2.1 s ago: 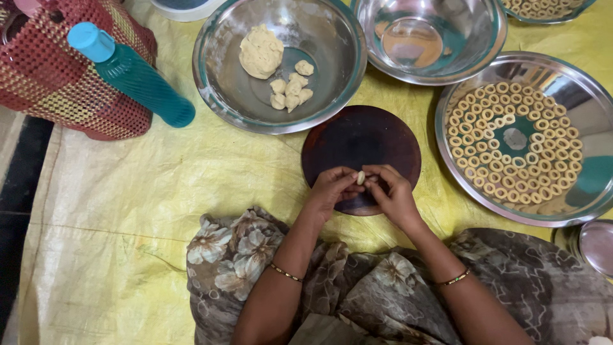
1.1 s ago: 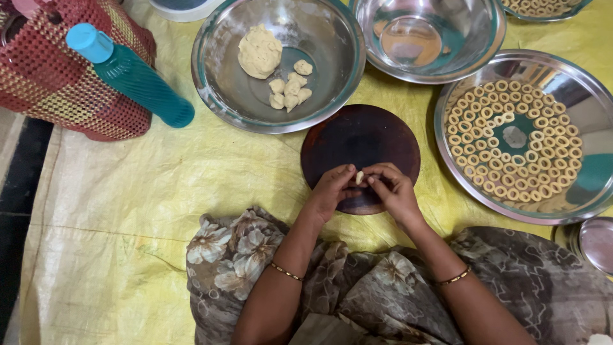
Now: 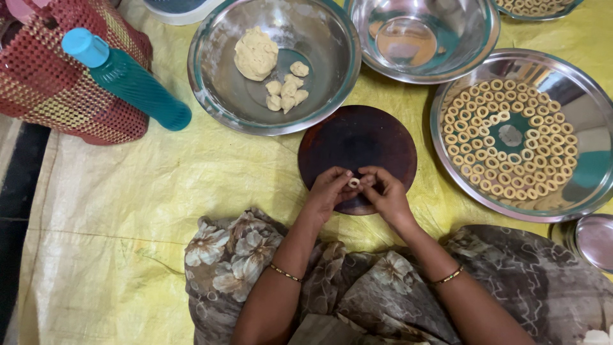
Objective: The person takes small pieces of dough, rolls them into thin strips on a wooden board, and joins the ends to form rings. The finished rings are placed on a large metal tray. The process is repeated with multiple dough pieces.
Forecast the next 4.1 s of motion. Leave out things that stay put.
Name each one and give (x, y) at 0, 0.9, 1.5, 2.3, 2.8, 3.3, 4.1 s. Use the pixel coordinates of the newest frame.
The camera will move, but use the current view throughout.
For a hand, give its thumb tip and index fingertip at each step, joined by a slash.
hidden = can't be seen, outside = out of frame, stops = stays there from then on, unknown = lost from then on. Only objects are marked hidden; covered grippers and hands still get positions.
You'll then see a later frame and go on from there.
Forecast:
small dough ring: (353, 182) (351, 177) (349, 172) (346, 170) (353, 177) (357, 185) (359, 191)
left hand: (350, 171)/(351, 176) (348, 170)/(351, 174) (350, 174)/(346, 165) (348, 171)/(344, 163) (358, 177)/(353, 168) (358, 184)/(358, 172) (356, 179)/(355, 172)

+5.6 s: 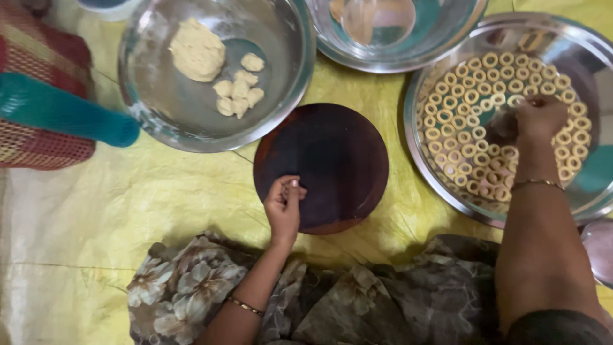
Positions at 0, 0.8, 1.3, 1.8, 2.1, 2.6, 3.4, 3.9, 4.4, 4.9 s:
small dough ring: (530, 102) (517, 101) (508, 103) (508, 103) (508, 103) hidden hidden hidden hidden hidden
left hand: (295, 181)/(299, 178) (301, 184)/(303, 180) (301, 184)/(304, 181) (300, 185)/(302, 181) (300, 186)/(303, 183) (276, 183)/(276, 187) (255, 195)/(258, 197) (245, 199)/(253, 209) (247, 209)/(248, 205) (241, 196)/(208, 194)
right hand: (519, 103)/(527, 98) (516, 101)/(521, 98) (530, 104)/(527, 96) (530, 101)/(525, 95) (520, 93)/(528, 89) (485, 90)/(496, 85) (363, 213)/(382, 197) (382, 211)/(396, 199) (383, 209)/(393, 200) (331, 201)/(337, 186)

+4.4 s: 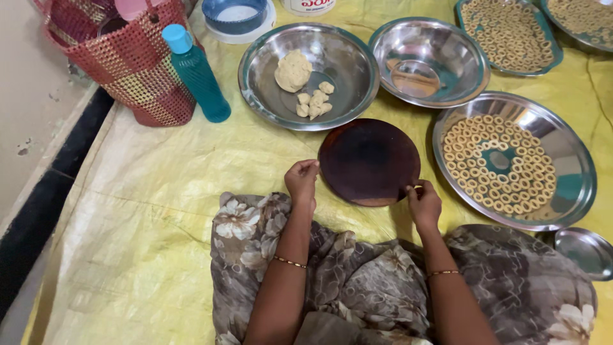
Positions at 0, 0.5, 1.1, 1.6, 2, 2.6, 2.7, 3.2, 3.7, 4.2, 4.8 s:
small lump of dough: (316, 102) (316, 102) (316, 102) (316, 102) (313, 101) (318, 88) (317, 89) (381, 178) (374, 180) (356, 175) (344, 180)
tiny dough scrap: (417, 187) hidden hidden hidden (376, 154) (377, 152) (377, 151) hidden hidden hidden hidden
left hand: (317, 163)/(317, 161) (305, 161)/(284, 152) (312, 127)/(314, 122) (302, 115)/(291, 108) (322, 108)/(309, 95) (311, 81)/(308, 79) (302, 83)/(317, 82) (382, 157)/(388, 155) (363, 162)/(374, 157) (348, 144)/(362, 137) (337, 143)/(356, 139)
right hand: (409, 188)/(416, 184) (372, 176)/(378, 165) (365, 167)/(367, 168) (366, 170)/(370, 161) (360, 174)/(365, 159) (360, 172)/(365, 158) (360, 171)/(366, 157) (406, 151)/(392, 143) (394, 156)/(394, 145) (359, 170)/(371, 155) (343, 188)/(359, 164)

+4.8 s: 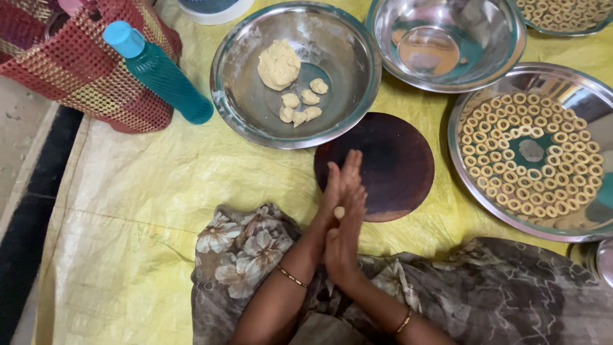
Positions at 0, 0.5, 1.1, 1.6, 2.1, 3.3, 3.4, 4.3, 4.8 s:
small lump of dough: (339, 212) (363, 204) (396, 202) (381, 194) hidden (395, 212) (360, 212) (350, 211) (413, 209)
left hand: (330, 162)/(356, 150) (354, 176)/(385, 169) (394, 192)/(406, 187) (360, 172)/(377, 173) (364, 186)/(373, 167) (374, 203)/(391, 182) (345, 178)/(361, 165) (333, 175)/(350, 158) (383, 208)/(401, 190)
right hand: (336, 230)/(357, 195) (375, 200)/(396, 174) (430, 161)/(444, 149) (432, 171)/(400, 153) (381, 194)/(383, 165) (426, 188)/(431, 168) (362, 213)/(382, 185) (349, 212)/(365, 187) (452, 175)/(459, 159)

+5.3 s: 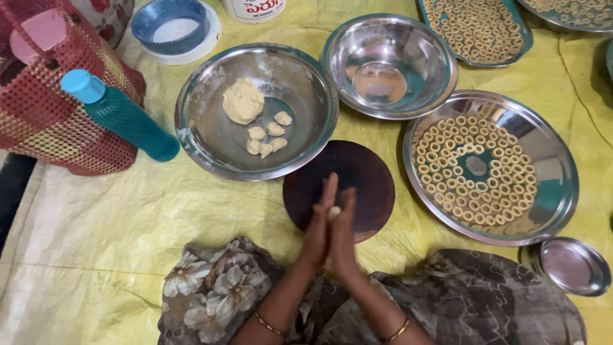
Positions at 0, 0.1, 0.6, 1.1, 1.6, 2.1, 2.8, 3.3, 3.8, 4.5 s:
small lump of dough: (333, 213) (344, 209) (312, 215) (349, 229) (328, 235) (307, 240) (360, 234) (400, 230) (330, 233) hidden
left hand: (316, 209)/(325, 178) (337, 212)/(337, 182) (291, 183)/(302, 162) (338, 209)/(346, 190) (321, 203)/(341, 184) (282, 191)/(309, 174) (309, 198)/(332, 183) (369, 234)/(394, 210) (311, 202)/(330, 178) (306, 198)/(328, 177)
right hand: (341, 215)/(353, 190) (355, 207)/(369, 182) (317, 234)/(329, 202) (389, 198)/(392, 171) (340, 219)/(342, 186) (311, 242)/(323, 203) (336, 218)/(349, 190) (444, 189)/(455, 163) (330, 224)/(352, 197) (321, 240)/(335, 205)

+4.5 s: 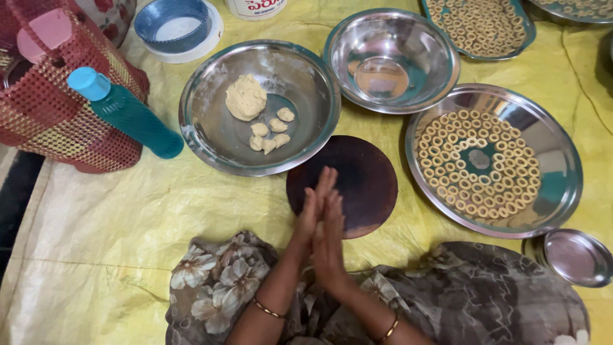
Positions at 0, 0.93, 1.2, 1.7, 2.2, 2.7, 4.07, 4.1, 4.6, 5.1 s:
small lump of dough: hidden (291, 239) (293, 257) (274, 242) (284, 242) (330, 189) (347, 190) (347, 190) (347, 190) hidden
left hand: (306, 189)/(327, 169) (260, 233)/(285, 225) (258, 241)/(281, 259) (247, 254)/(275, 244) (265, 226)/(283, 234) (348, 202)/(326, 179) (352, 281)/(348, 277) (352, 281)/(347, 277) (348, 229)/(337, 229) (305, 191)/(300, 186)
right hand: (321, 229)/(334, 197) outside outside (424, 262)/(419, 232) (361, 234)/(365, 226) (372, 211)/(375, 205) (364, 293)/(357, 285) (364, 293)/(357, 285) (353, 224)/(358, 217) (322, 207)/(332, 177)

